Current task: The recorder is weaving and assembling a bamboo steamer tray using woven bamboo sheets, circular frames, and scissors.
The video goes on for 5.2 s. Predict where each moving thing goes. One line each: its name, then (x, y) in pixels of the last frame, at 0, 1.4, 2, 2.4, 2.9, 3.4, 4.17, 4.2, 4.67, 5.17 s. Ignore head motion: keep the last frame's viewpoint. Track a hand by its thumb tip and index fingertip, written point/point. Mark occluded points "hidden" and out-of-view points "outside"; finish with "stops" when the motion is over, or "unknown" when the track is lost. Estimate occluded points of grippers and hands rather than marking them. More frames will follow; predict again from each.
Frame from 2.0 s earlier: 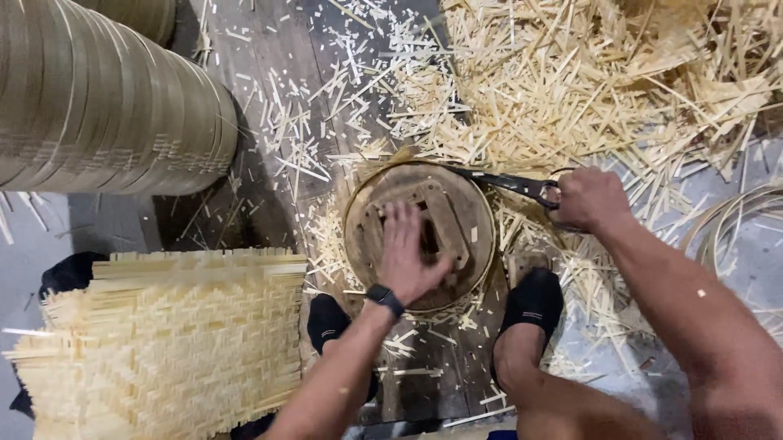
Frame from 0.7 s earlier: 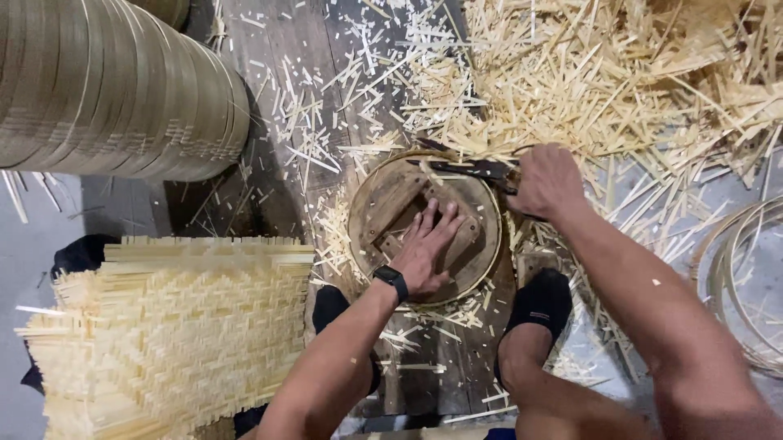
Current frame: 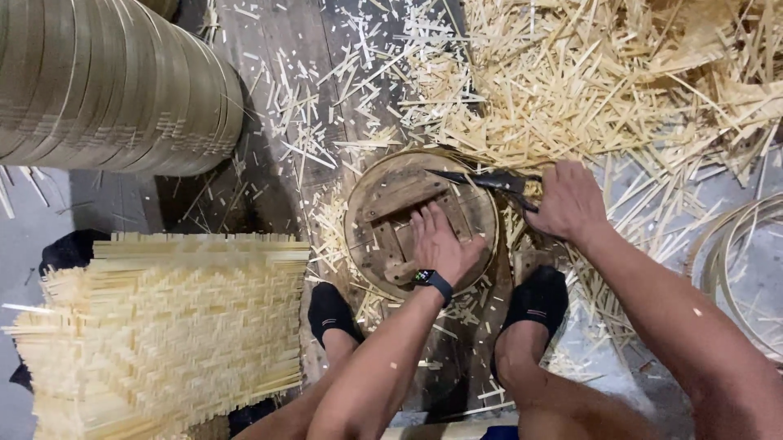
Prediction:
black scissors: (499, 182) (500, 179) (609, 163) (605, 170) stops
round wooden mold: (420, 225) (425, 233) (437, 238) (446, 236) (420, 238) (417, 225) (387, 216) (386, 215) (479, 291) (399, 295)
round woven bamboo tray: (420, 225) (427, 230) (434, 237) (439, 244) (426, 236) (434, 213) (390, 202) (388, 201) (343, 166) (411, 201)
left hand: (477, 238)/(428, 203) (469, 281)/(447, 222) (428, 155)/(421, 163) (453, 164)/(432, 169) (362, 207)/(352, 193) (394, 281)/(389, 282) (350, 252)/(346, 231) (348, 252)/(339, 224) (248, 162)/(269, 189) (338, 145)/(336, 151)
right hand: (523, 205)/(553, 182) (516, 201)/(556, 187) (603, 215)/(654, 189) (499, 233)/(504, 237) (496, 260)/(503, 257) (498, 253)/(503, 251) (388, 233)/(403, 210) (386, 225)/(401, 205) (575, 249)/(520, 221) (519, 253)/(512, 250)

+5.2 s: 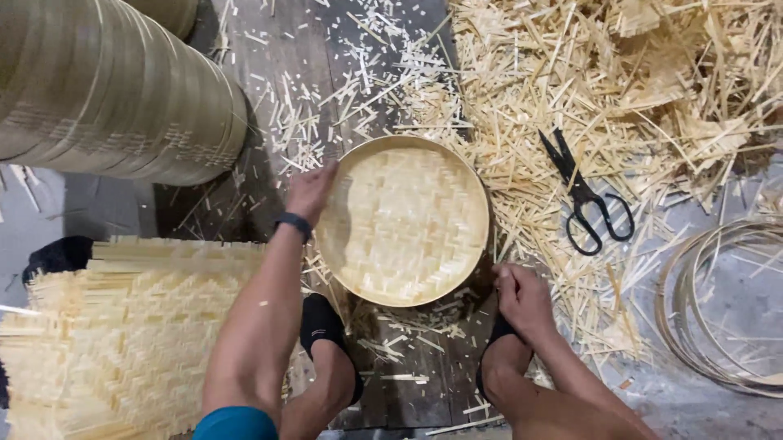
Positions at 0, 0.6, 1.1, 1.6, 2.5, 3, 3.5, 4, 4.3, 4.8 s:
round wooden mold: (411, 289) (337, 293) stops
round woven bamboo tray: (401, 220) (422, 176) (218, 128) outside hidden hidden hidden hidden hidden hidden
woven bamboo sheet: (147, 336) (147, 336) (147, 336) (147, 336) (267, 175) (425, 216) (415, 218) (443, 217) (427, 220) (434, 222)
left hand: (334, 164)/(332, 171) (421, 268)/(432, 242) unknown
right hand: (503, 271)/(496, 269) (501, 276)/(506, 278) (505, 281)/(512, 286) (503, 282)/(511, 283) (507, 250)/(510, 209) (489, 230)/(499, 216) (414, 261)/(415, 222) (432, 275)/(432, 236) (423, 269)/(423, 229) (424, 270)/(427, 233)

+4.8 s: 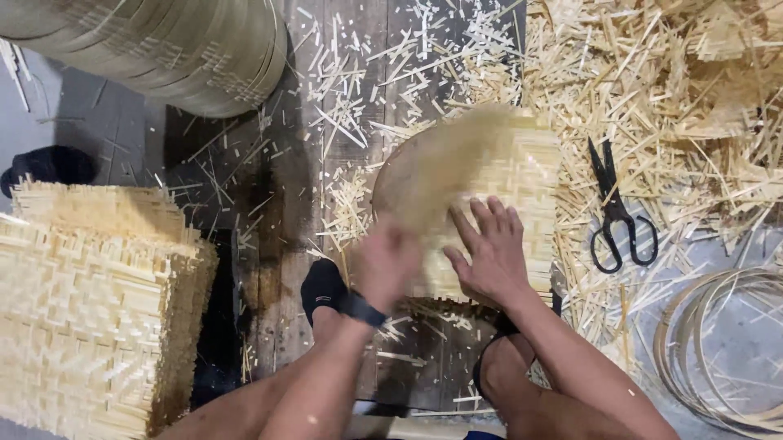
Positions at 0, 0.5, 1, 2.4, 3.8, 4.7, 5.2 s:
woven bamboo sheet: (477, 202) (448, 199) (463, 218) (466, 208) (473, 194) stops
thin bamboo hoop: hidden hidden hidden hidden (683, 115) (495, 191) (494, 94)
tall stack of bamboo trays: (159, 46) (159, 46) outside (189, 7) stops
left hand: (415, 238)/(406, 239) (348, 190)/(311, 175) (273, 124)/(206, 145) (287, 102)/(229, 111) (440, 77)/(464, 95) (374, 121)/(371, 153) (363, 161)/(392, 158)
right hand: (448, 249)/(458, 213) (440, 245)/(444, 203) (473, 276)/(453, 214) (474, 260)/(454, 198) outside (639, 104)/(652, 147) (632, 115)/(621, 96)

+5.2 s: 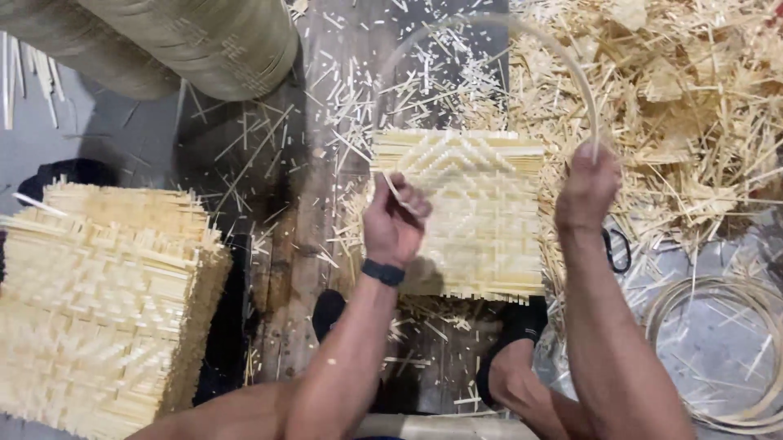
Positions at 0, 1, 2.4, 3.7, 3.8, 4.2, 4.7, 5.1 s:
woven bamboo sheet: (458, 214) (458, 214) (458, 214) (465, 214) (466, 213) (460, 234) (444, 241) (442, 209)
thin bamboo hoop: (487, 128) (524, 271) (442, 219) (460, 225) (460, 221) (458, 237) (443, 242) (441, 213)
left hand: (375, 174)/(401, 173) (439, 153)/(454, 202) (371, 216)/(362, 210) (467, 148)/(466, 134) (465, 144)/(464, 144) (463, 148)/(455, 154) (450, 153)/(435, 166) (356, 164)/(353, 172)
right hand: (586, 150)/(575, 139) (479, 197)/(505, 177) (514, 217)/(524, 210) (428, 284)/(426, 243) (428, 284)/(426, 245) (486, 153)/(483, 156) (507, 174)/(503, 194) (593, 164)/(585, 174)

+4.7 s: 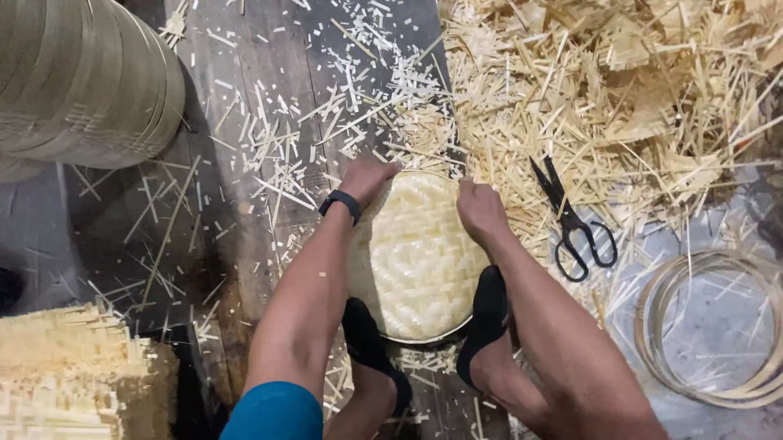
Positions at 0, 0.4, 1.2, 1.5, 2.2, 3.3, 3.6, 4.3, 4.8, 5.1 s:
black scissors: (569, 220) (569, 220) (569, 220) (569, 220) (554, 218) (557, 222) (484, 227) (505, 209) (500, 205) (469, 197)
round wooden mold: hidden hidden hidden (415, 262) (411, 268) (401, 256) (407, 261) (408, 249) stops
woven bamboo sheet: (416, 257) (408, 219) (390, 223) (410, 256) (409, 267) (397, 251) (401, 256) (400, 249) (396, 245) (395, 244)
thin bamboo hoop: (416, 257) (407, 223) (389, 227) (410, 259) (406, 267) (397, 255) (401, 260) (400, 249) stops
left hand: (398, 166)/(385, 181) (300, 193)/(300, 200) (289, 221)/(306, 223) (278, 220)/(326, 231) (400, 208)/(388, 189) (454, 258)/(401, 211) (453, 283)/(432, 219) (437, 298)/(447, 234) (459, 272)/(414, 226) (458, 273)/(416, 227)
right hand: (467, 178)/(468, 197) (561, 154)/(554, 162) (490, 203)/(470, 213) (527, 211)/(482, 228) (570, 263)/(584, 243) (547, 231)/(564, 233) (498, 255)/(530, 241) (524, 227)/(543, 225) (519, 222)/(544, 213) (496, 222)/(519, 216)

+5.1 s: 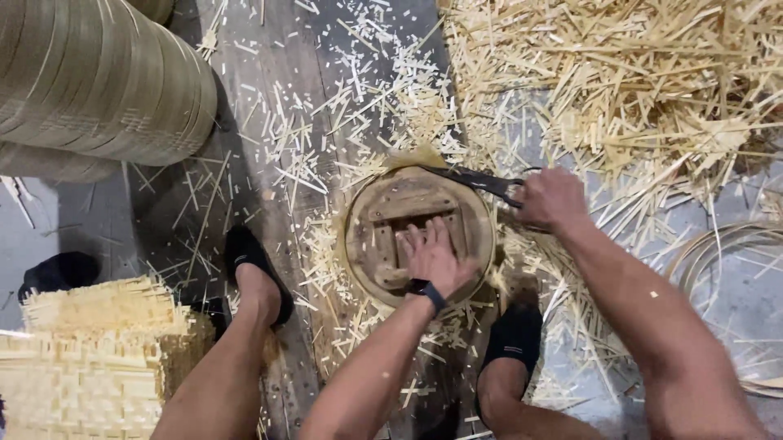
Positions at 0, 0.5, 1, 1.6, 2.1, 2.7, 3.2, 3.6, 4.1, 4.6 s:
black scissors: (492, 185) (491, 185) (498, 187) (493, 186) (479, 188) (497, 191) (477, 186) (456, 182) (468, 185) (464, 190)
round wooden mold: (418, 237) (423, 242) (420, 243) (401, 236) (415, 241) (409, 238) (404, 241) (411, 243) (418, 246) (408, 250)
woven bamboo sheet: (418, 233) (421, 240) (419, 240) (401, 233) (412, 239) (409, 235) (404, 237) (411, 240) (418, 246) (408, 250)
thin bamboo hoop: (418, 237) (423, 242) (420, 243) (401, 236) (415, 241) (409, 238) (404, 241) (411, 243) (418, 246) (408, 250)
left hand: (474, 261)/(433, 216) (456, 289)/(442, 232) (427, 289)/(442, 246) (447, 256)/(406, 202) (443, 282)/(433, 214) (423, 281)/(433, 227) (452, 257)/(410, 218) (444, 282)/(420, 229) (425, 289)/(433, 242) (401, 299)/(427, 257)
right hand: (520, 210)/(545, 202) (519, 204)/(547, 202) (521, 196)/(544, 205) (526, 200)/(541, 205) (508, 212)/(529, 207) (528, 211)/(543, 209) (517, 203)/(534, 197) (496, 207)/(519, 196) (502, 208)/(526, 199) (499, 207)/(523, 189)

